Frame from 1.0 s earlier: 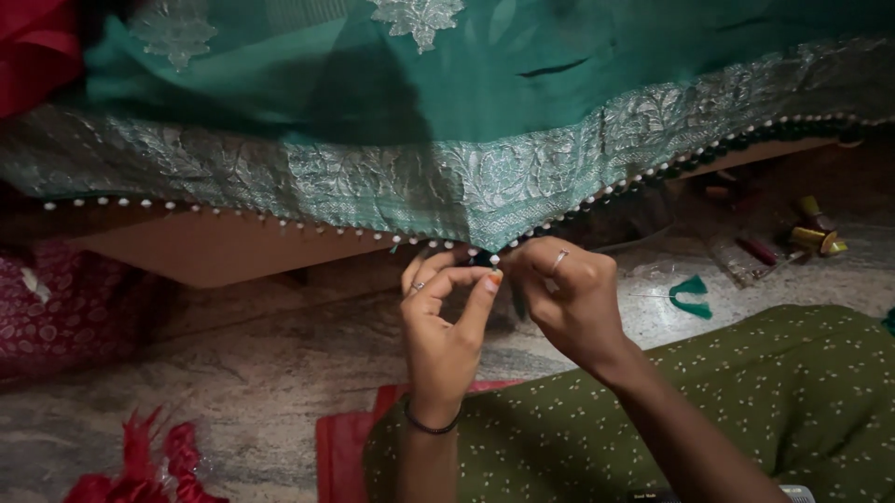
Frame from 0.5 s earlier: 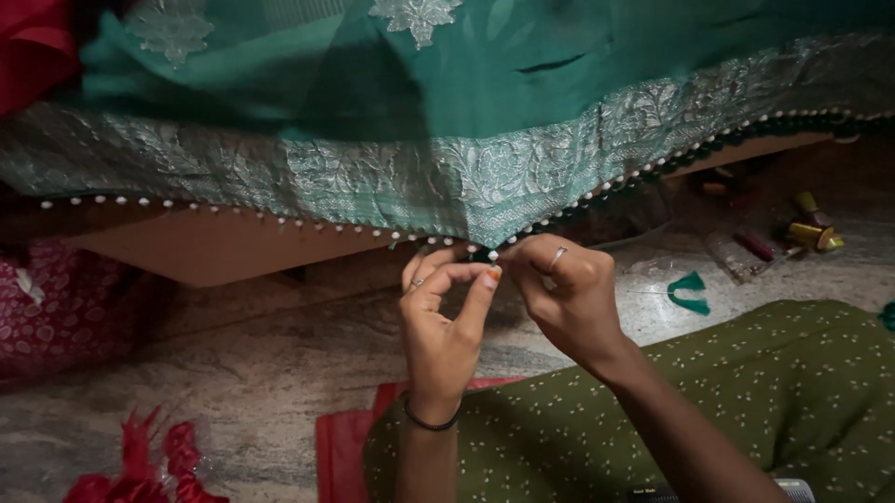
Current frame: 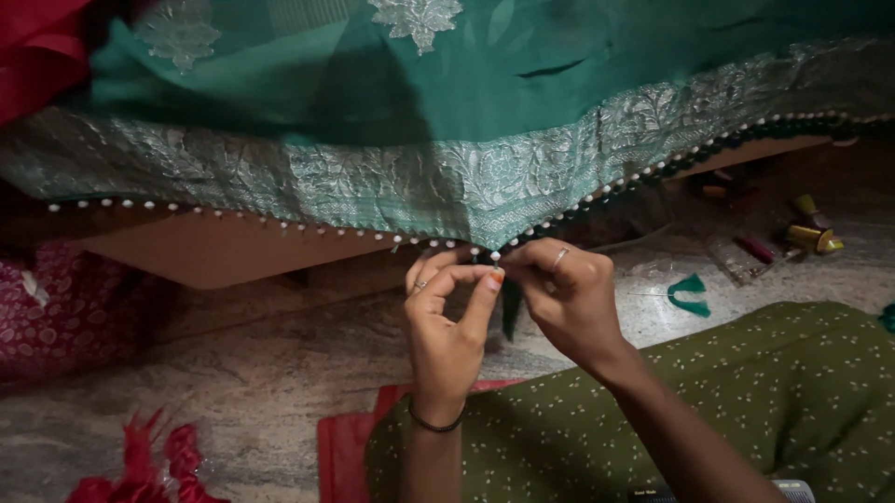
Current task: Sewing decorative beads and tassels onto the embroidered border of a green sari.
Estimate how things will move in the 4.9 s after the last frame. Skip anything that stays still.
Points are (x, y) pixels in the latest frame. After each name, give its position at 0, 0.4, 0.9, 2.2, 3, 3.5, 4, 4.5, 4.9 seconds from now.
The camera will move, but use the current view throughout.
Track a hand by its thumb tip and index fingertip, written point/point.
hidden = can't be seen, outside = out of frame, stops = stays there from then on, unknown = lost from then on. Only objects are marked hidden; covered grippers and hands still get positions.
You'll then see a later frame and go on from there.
green tassel thread bundle: (510, 302) (510, 293) (510, 298) (530, 254) (512, 142) (505, 158) (559, 268) (521, 333) (521, 342)
left hand: (494, 277)/(491, 273) (494, 278)/(493, 276) (497, 278)/(495, 276) (508, 262)/(524, 251) (501, 251)/(523, 252) (487, 271)/(520, 256) (496, 284)/(497, 272) (512, 301)/(527, 285) (504, 305)/(511, 305)
right hand: (515, 264)/(507, 258) (518, 264)/(510, 260) (515, 266)/(509, 261) (541, 207)/(535, 200) outside unknown

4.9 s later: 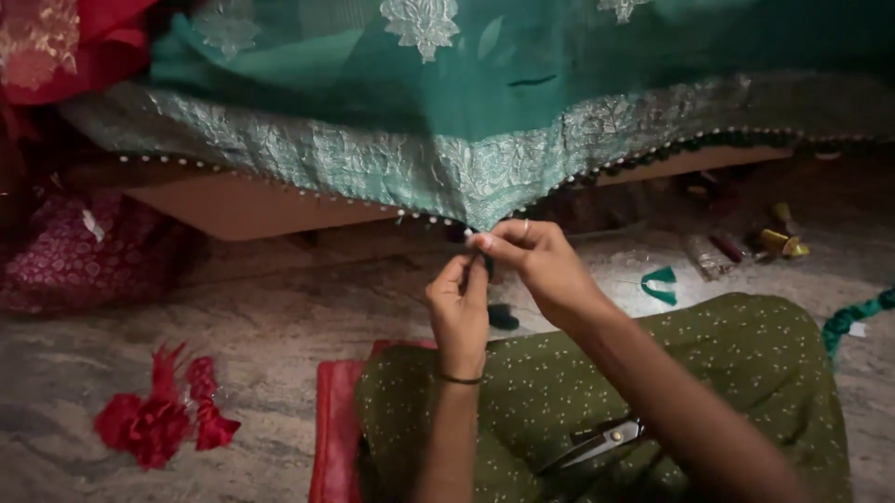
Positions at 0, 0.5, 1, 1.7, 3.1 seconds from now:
green tassel thread bundle: (494, 293) (509, 288) (527, 287) (504, 277) (504, 284)
left hand: (482, 264)/(489, 265) (489, 246)/(513, 246) (485, 247)/(499, 246) (492, 267)/(509, 269) (478, 240)/(496, 227)
right hand: (488, 245)/(480, 251) (509, 268)/(495, 278) (558, 313)/(533, 324) (504, 240)/(487, 242) (513, 248)/(510, 230)

